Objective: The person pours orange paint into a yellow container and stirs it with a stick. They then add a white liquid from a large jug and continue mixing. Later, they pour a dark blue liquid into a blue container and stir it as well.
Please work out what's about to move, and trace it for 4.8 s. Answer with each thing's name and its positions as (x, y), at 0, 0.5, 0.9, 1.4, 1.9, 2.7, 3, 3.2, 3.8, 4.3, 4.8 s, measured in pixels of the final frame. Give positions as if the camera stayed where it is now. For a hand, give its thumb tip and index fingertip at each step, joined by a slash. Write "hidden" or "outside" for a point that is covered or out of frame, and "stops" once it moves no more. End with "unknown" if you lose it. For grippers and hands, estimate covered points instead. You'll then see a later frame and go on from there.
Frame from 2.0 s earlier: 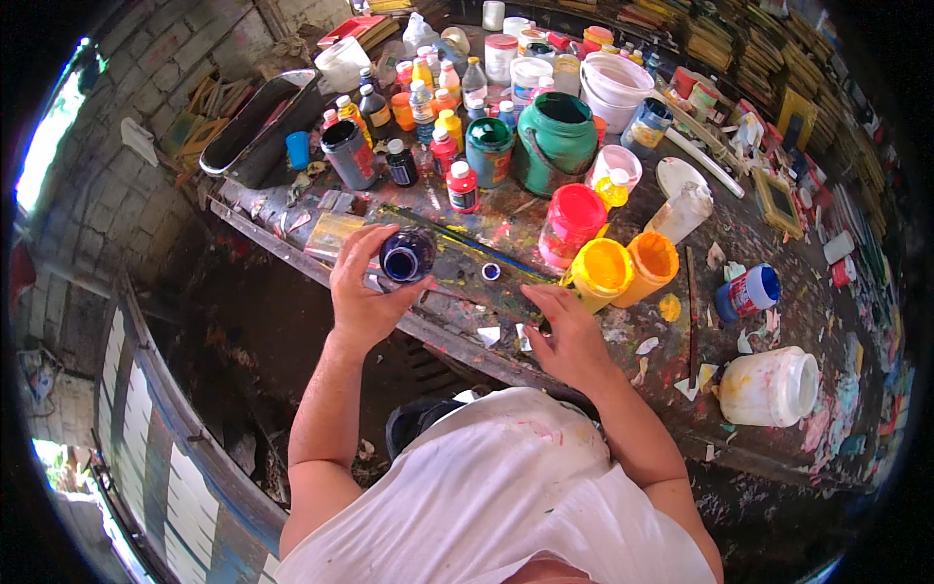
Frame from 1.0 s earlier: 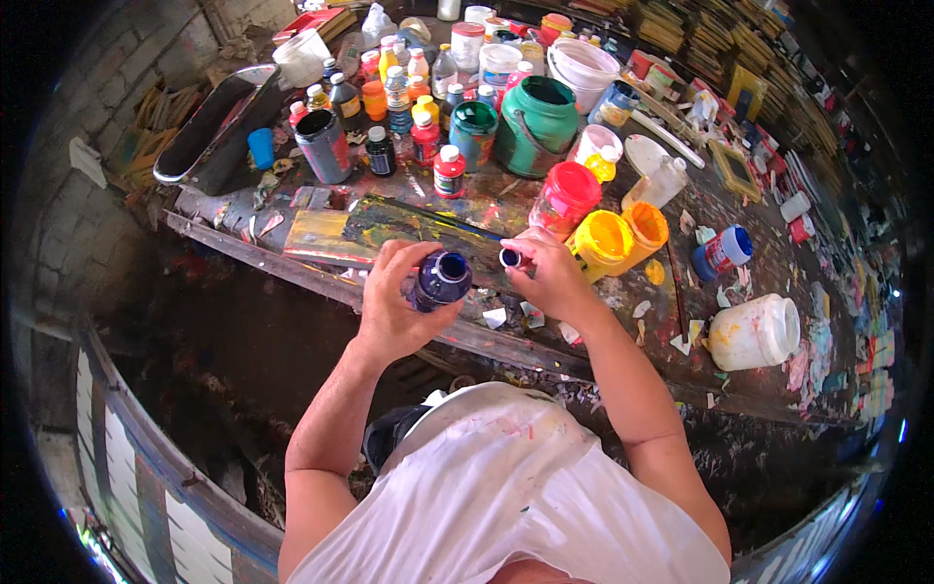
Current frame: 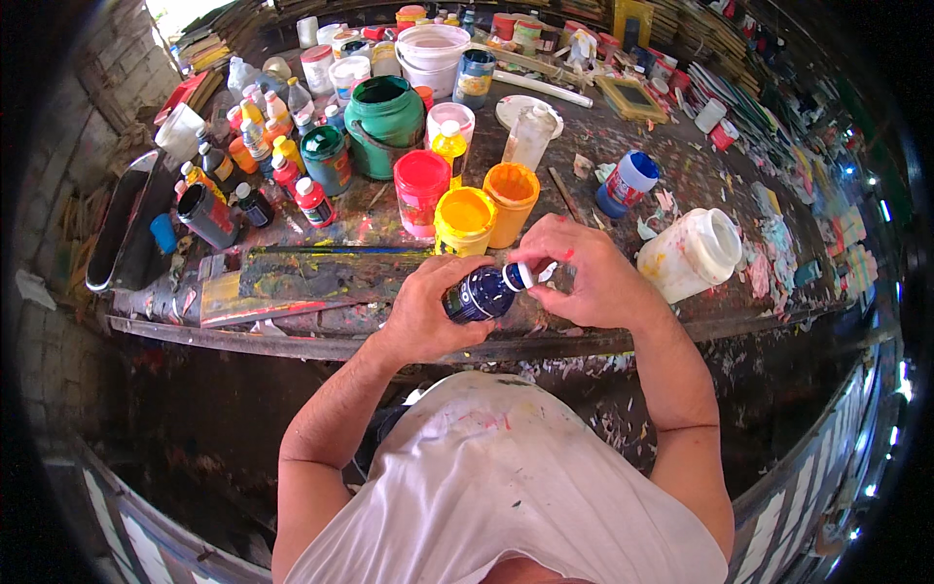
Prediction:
dark blue plastic bottle: (480, 295) (489, 295) (484, 308) (513, 296) (606, 282) (711, 338) (723, 332) (718, 326) (718, 271) (677, 277) (676, 263)
small white bottle cap: (518, 276) (527, 277) (526, 292) (554, 283) (625, 260) (747, 332) (767, 318) (769, 303) (785, 272) (736, 265) (726, 235)
blue paint container: (626, 184) (626, 184) (626, 184) (626, 184) (626, 184) (608, 176) (615, 174) (613, 196) (556, 239) (558, 267) (562, 253)
left hand: (488, 324)/(490, 261) (494, 325)/(496, 261) (489, 343)/(503, 278) (521, 323)/(524, 257) (613, 315)/(612, 255) (619, 197)/(583, 153) (625, 189)/(598, 153) (613, 223)/(593, 177) (561, 274)/(534, 218) (557, 294)/(533, 228) (550, 296)/(519, 237)
right hand: (537, 288)/(507, 253) (543, 285)/(519, 265) (527, 310)/(518, 277) (551, 301)/(546, 269) (580, 325)/(617, 258) (698, 339)/(721, 328) (708, 336)/(731, 324) (712, 331)/(723, 311) (701, 283)/(729, 260) (664, 284)/(692, 251) (656, 272)/(690, 243)

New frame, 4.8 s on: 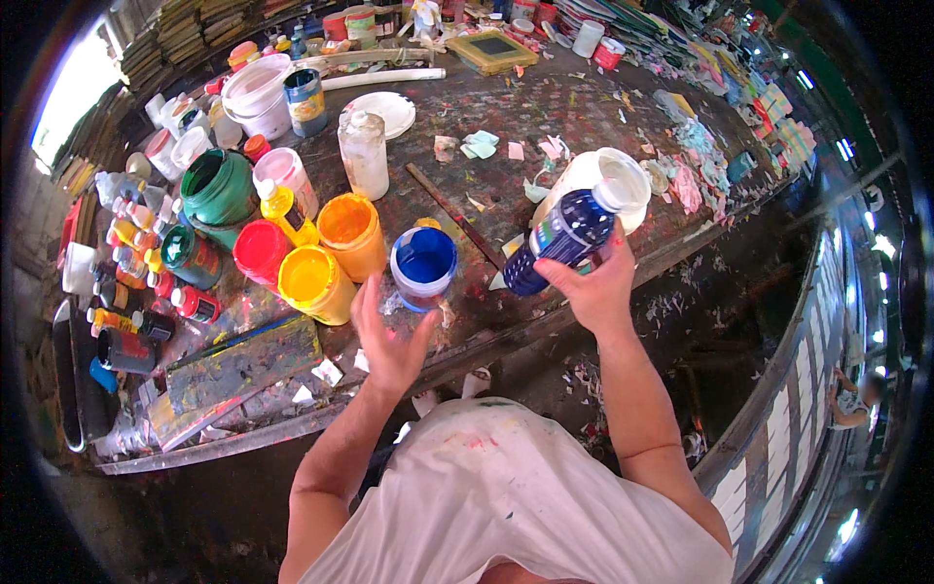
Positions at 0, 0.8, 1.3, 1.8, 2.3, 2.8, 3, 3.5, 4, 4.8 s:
dark blue plastic bottle: (562, 238) (538, 238) (512, 247) (579, 246) (454, 214) (555, 229) (442, 180) (525, 210) (498, 153) (384, 203)
small white bottle cap: (611, 193) (354, 208) (252, 293) (410, 232) (259, 245) (485, 190) (297, 187) (488, 182) (345, 92) (113, 238)
left hand: (438, 314)/(379, 270) (476, 241)/(372, 192) (407, 247)/(283, 270) (489, 229)/(381, 197) (452, 210)/(346, 212) (529, 215)/(464, 156) (508, 189)/(390, 147) (536, 222)/(492, 142) (476, 150)/(375, 66) (264, 214)/(97, 208)
right hand: (537, 261)/(575, 206) (566, 283)/(589, 234) (629, 250)/(639, 227) (629, 251)/(635, 234) (616, 258)/(620, 243) (609, 257)/(609, 245) (609, 255)/(608, 243) (611, 257)/(611, 246) (605, 261)/(610, 254) (600, 269)/(602, 262)

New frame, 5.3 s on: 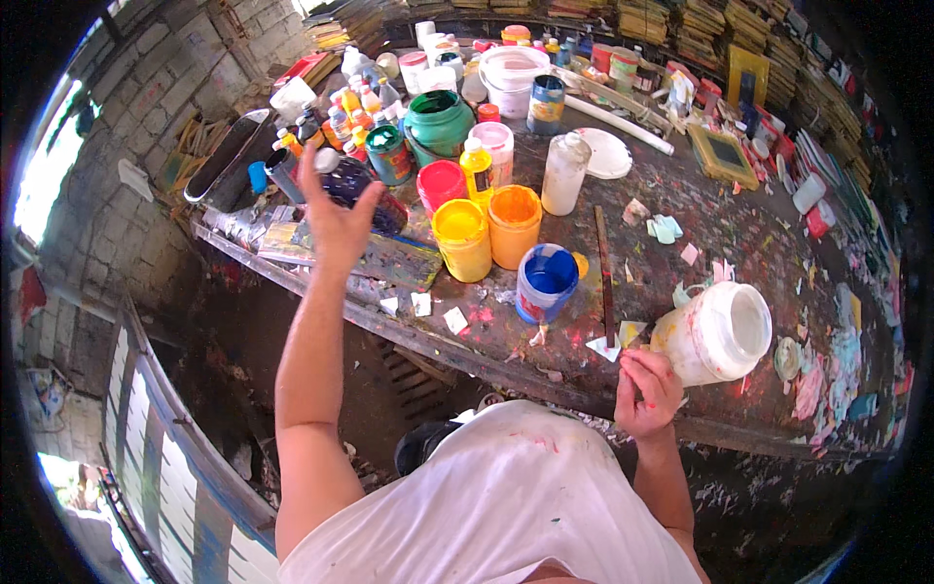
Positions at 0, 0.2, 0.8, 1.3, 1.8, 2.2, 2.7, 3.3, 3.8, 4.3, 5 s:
dark blue plastic bottle: (360, 191) (372, 187) (391, 187) stops
small white bottle cap: (327, 161) (350, 168) (375, 165) stops
large white plastic jug: (712, 334) (712, 334) (712, 334) (712, 334) (690, 327) (676, 298) (660, 295) (656, 288) (656, 274) (650, 262) (655, 265)
left hand: (377, 183)/(304, 144) (391, 182)/(327, 152) (403, 196)/(352, 159) (406, 213)/(357, 176) (664, 386)/(657, 315) (686, 369)/(674, 308) (676, 361)/(675, 315) (669, 358)/(679, 316) (672, 341)/(683, 299) (671, 334)/(684, 291) (673, 336)/(688, 288)
right hand: (625, 368)/(625, 363) (607, 372)/(604, 364) (624, 403)/(625, 392) (739, 388)/(766, 369) (695, 372)/(709, 328) (718, 339)/(721, 275) (698, 325)/(707, 244) (690, 313)/(699, 229) (687, 290)/(696, 204) (684, 276)/(688, 190) (688, 279)/(690, 195)

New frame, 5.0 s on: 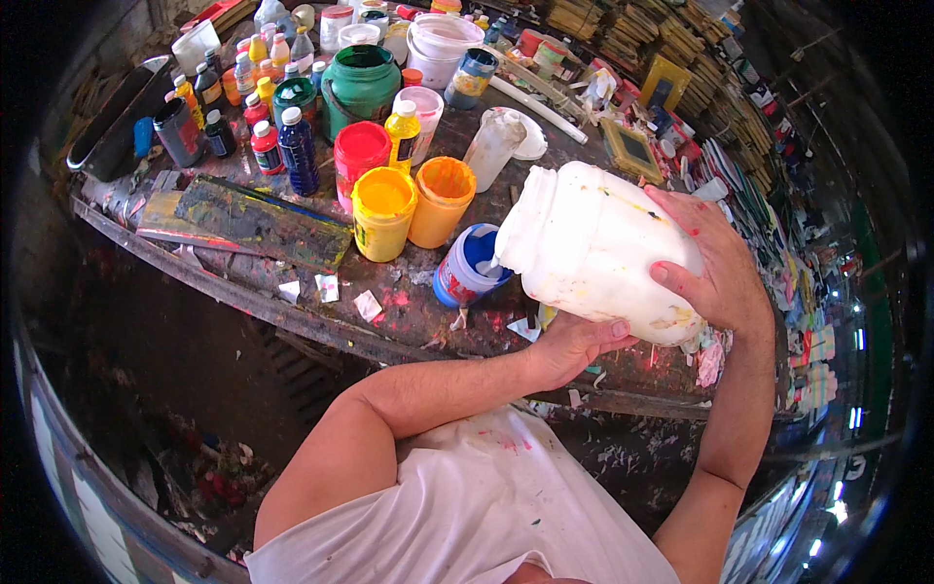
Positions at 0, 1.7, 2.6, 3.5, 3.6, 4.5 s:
large white plastic jug: (603, 253) (610, 298) (627, 295) (638, 292) (639, 293) (651, 296)
left hand: (625, 321)/(625, 275) (566, 350)/(556, 269) (591, 303)/(584, 244) (593, 349)/(591, 296) (603, 379)/(609, 317) (553, 348)/(536, 264)
right hand: (654, 271)/(655, 194) (637, 249)/(622, 248) (641, 330)/(650, 308) (637, 318)/(651, 300) stops

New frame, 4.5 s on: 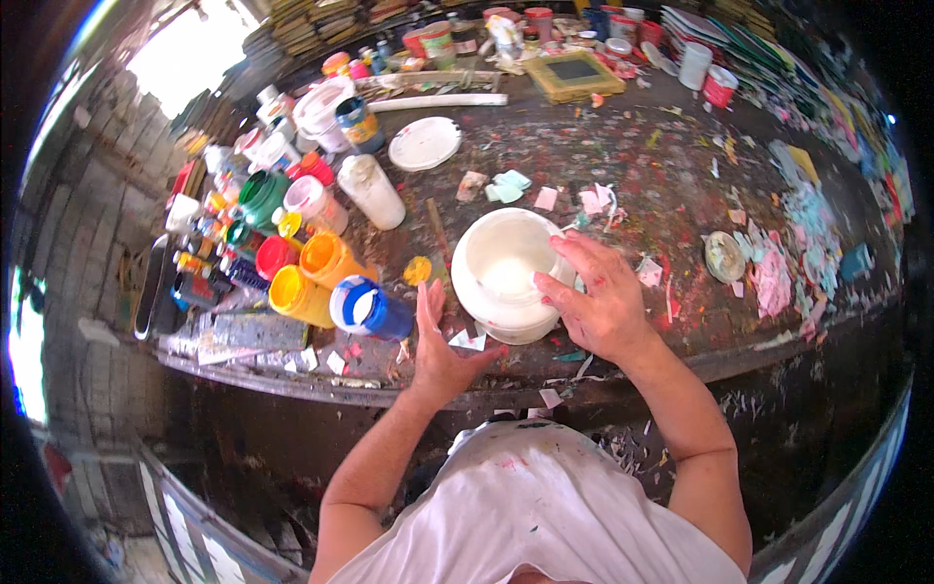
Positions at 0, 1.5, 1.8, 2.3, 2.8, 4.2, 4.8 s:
large white plastic jug: (511, 276) (842, 360) (866, 371) (895, 346) (892, 281) (876, 264) (876, 264)
bunch of pastel and orange fabric scraps: hidden (817, 235) (817, 235) (817, 235) (817, 235) (795, 207) (796, 208)
left hand: (500, 351)/(426, 282) (818, 415)/(822, 314) (852, 412)/(860, 322) (890, 372)/(888, 307) (890, 310)/(882, 256) (792, 203)/(788, 190) (799, 209)/(790, 198)
right hand: (550, 297)/(545, 278) (821, 415)/(865, 405) (845, 412)/(872, 416) unknown

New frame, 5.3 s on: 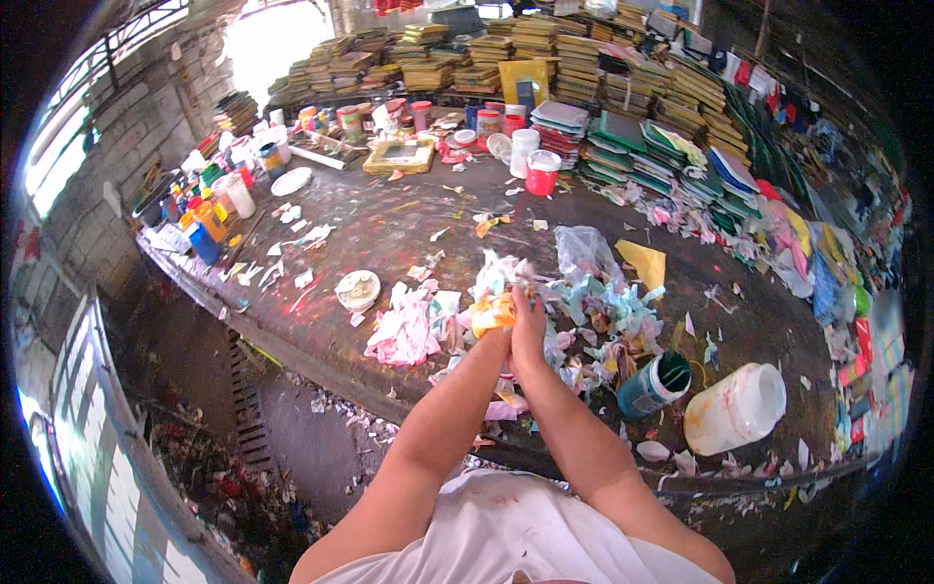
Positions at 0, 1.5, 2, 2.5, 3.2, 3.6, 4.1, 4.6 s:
blue paint container: (201, 242) (201, 242) (201, 242) (201, 242) (211, 244) (209, 248) (201, 256) (195, 262)
long paint-stained stirring stick: hidden (241, 243) (241, 243) (244, 233) (167, 204) (172, 209) (167, 220) (158, 222)
bunch of pastel and orange fabric scraps: (499, 292) (473, 302) (473, 302) (473, 302) hidden hidden hidden hidden
left hand: (501, 280)/(514, 278) (263, 358)/(250, 339) (201, 334)/(194, 322) (196, 285)/(186, 262) (218, 271)/(225, 242) (218, 278)/(224, 241) (209, 282)/(219, 254) (204, 286)/(215, 259)
right hand: (516, 286)/(516, 287) (327, 272)/(328, 253) (249, 283)/(244, 278) (246, 262)/(243, 261) (174, 205)/(172, 194) (177, 206)/(183, 208) (173, 218)/(177, 231) (162, 222)/(169, 239)

